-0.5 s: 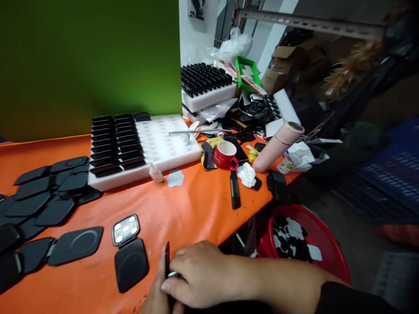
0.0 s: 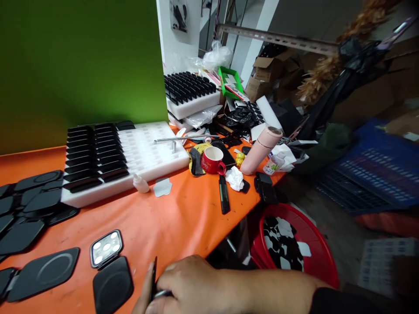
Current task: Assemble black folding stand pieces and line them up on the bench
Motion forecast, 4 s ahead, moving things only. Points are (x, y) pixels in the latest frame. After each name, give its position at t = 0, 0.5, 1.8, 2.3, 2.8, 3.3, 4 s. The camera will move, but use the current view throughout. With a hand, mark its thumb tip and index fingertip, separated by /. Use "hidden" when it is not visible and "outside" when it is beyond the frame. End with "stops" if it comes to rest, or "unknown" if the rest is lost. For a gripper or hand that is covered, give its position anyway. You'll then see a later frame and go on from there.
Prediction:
black folding stand piece: (152, 288) (150, 298) outside outside outside (133, 265) (130, 247)
black folding stand piece: (29, 277) (29, 277) (29, 277) (29, 277) (29, 277) (29, 277) (45, 276)
thin metal hand tool: (162, 294) (158, 274) (148, 304) outside outside (175, 255) (160, 235)
right hand: outside/(156, 304) (155, 275)/(154, 293) (140, 286)/(146, 311) (138, 297)/outside (141, 307)/outside (169, 234)/(166, 252) (161, 239)/(159, 238)

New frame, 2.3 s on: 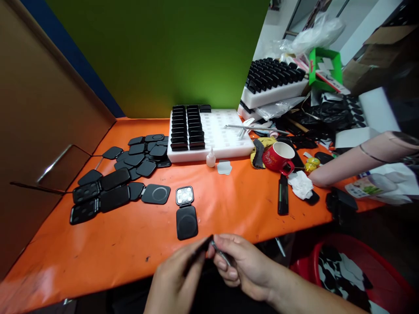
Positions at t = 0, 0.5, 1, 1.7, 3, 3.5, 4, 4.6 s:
black folding stand piece: (198, 253) (205, 260) (208, 213) (206, 200) stops
black folding stand piece: (149, 194) (149, 194) (149, 194) (155, 194) (182, 233) (197, 221) (194, 223) (196, 230)
thin metal hand tool: (221, 253) (225, 261) (239, 222) (223, 203) (201, 227) (202, 219) stops
left hand: (202, 256)/(209, 240) (202, 271)/(215, 249) (208, 196)/(204, 180) (150, 205)/(164, 183) (186, 226)/(189, 214) (198, 242)/(196, 211) stops
right hand: (216, 236)/(213, 255) (215, 243)/(214, 258) (236, 204)/(231, 216) (225, 205)/(220, 204) (203, 231)/(193, 231) (197, 232)/(201, 226) (193, 231)/(200, 228) (205, 220)/(205, 224)

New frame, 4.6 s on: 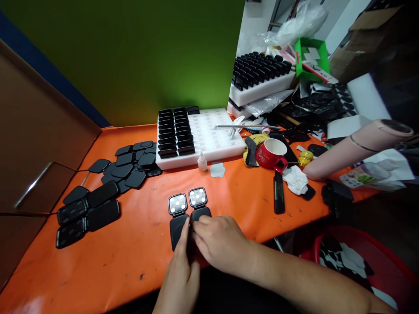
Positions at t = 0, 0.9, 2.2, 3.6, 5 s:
black folding stand piece: (191, 240) (191, 242) (193, 243) (195, 240) (194, 250)
thin metal hand tool: (194, 232) (194, 233) (203, 232) hidden (196, 233)
left hand: (193, 255)/(187, 221) (198, 255)/(193, 229) (196, 258)/(193, 226) (197, 260)/(194, 226) (201, 262)/(193, 231)
right hand: (197, 232)/(198, 235) (185, 240)/(192, 239) (193, 236)/(198, 244) (202, 246)/(199, 253) (200, 233)/(202, 242)

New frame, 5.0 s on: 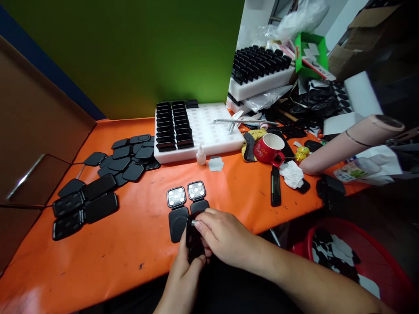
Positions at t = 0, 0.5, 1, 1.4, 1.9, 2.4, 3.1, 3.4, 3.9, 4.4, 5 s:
black folding stand piece: (193, 240) (194, 241) (197, 243) (193, 239) (197, 243) (194, 245) (197, 240) (191, 245) (194, 250) (195, 260) (187, 254)
thin metal hand tool: (195, 223) (201, 226) (207, 229) (196, 230) (205, 228) (201, 232) (202, 235) (200, 230) (205, 242) (210, 254) (207, 262)
left hand: (200, 252)/(191, 223) (197, 253)/(189, 219) (200, 256)/(196, 224) (199, 256)/(191, 224) (197, 256)/(194, 222) (202, 260)/(196, 225) (200, 250)/(198, 221) (189, 236)/(195, 225) (191, 259)/(199, 236) (192, 265)/(202, 246) (189, 258)/(194, 242)
right hand: (199, 223)/(200, 233) (204, 221)/(202, 228) (198, 231)/(202, 238) (201, 230)/(203, 245) (199, 233)/(201, 236) (203, 225)/(202, 240) (193, 246)/(202, 245) (198, 233)/(194, 241) (202, 235)/(207, 253) (203, 239)/(206, 252) (198, 249)/(194, 256)

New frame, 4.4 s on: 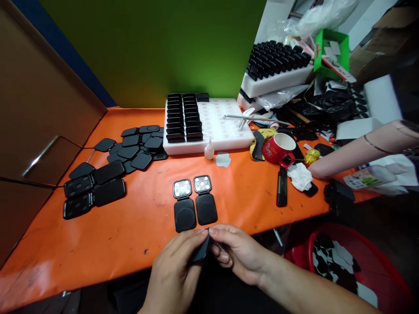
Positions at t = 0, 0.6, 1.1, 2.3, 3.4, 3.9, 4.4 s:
black folding stand piece: (200, 249) (193, 243) (172, 228) (162, 211) stops
black folding stand piece: (96, 178) (96, 178) (96, 178) (91, 180) hidden hidden (225, 217)
thin metal hand tool: (217, 245) (213, 253) (203, 230) (223, 219) (272, 177) (303, 163) (367, 134)
yellow cloth: (260, 143) (260, 143) (260, 143) (260, 143) (260, 143) (263, 135) (301, 140)
left hand: (198, 254)/(209, 237) (196, 247)/(201, 232) (169, 231)/(173, 219) (97, 186)/(94, 174) unknown
right hand: (211, 230)/(213, 243) (205, 239)/(201, 246) (200, 220)/(199, 235) (221, 203)/(217, 216) (265, 172)/(260, 168) (254, 144)/(254, 143) (334, 128)/(324, 125)

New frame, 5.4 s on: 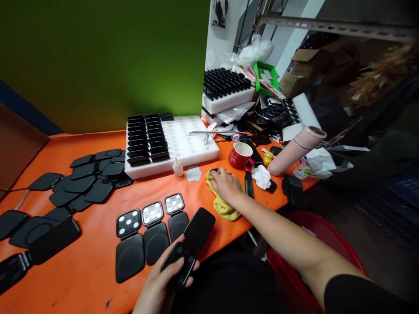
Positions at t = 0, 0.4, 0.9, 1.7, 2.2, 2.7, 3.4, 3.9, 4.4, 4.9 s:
black folding stand piece: (189, 246) (184, 245) (170, 246) (174, 242) (171, 244) (172, 241) (174, 255) (158, 255) (165, 276) (141, 269)
thin metal hand tool: (226, 203) (208, 223) (192, 246) (180, 231) (176, 236) (174, 246) (183, 239) (168, 247) (164, 253) (160, 260)
left hand: (185, 254)/(182, 237) (175, 244)/(176, 233) (160, 227)/(171, 222) (178, 252)/(174, 228) (177, 257)/(171, 228) (178, 255)/(169, 227) (173, 277)/(173, 239) (162, 259)/(167, 238) (159, 292)/(170, 259) (142, 260)/(147, 253)
right hand: (212, 182)/(213, 175) (195, 227)/(200, 232) (179, 249)/(184, 255) (180, 234)/(181, 238) (168, 251)/(178, 245) (170, 252)/(178, 252) (176, 243)/(181, 252) (169, 243)/(170, 256) (171, 252)/(179, 265) (164, 249)/(159, 272)

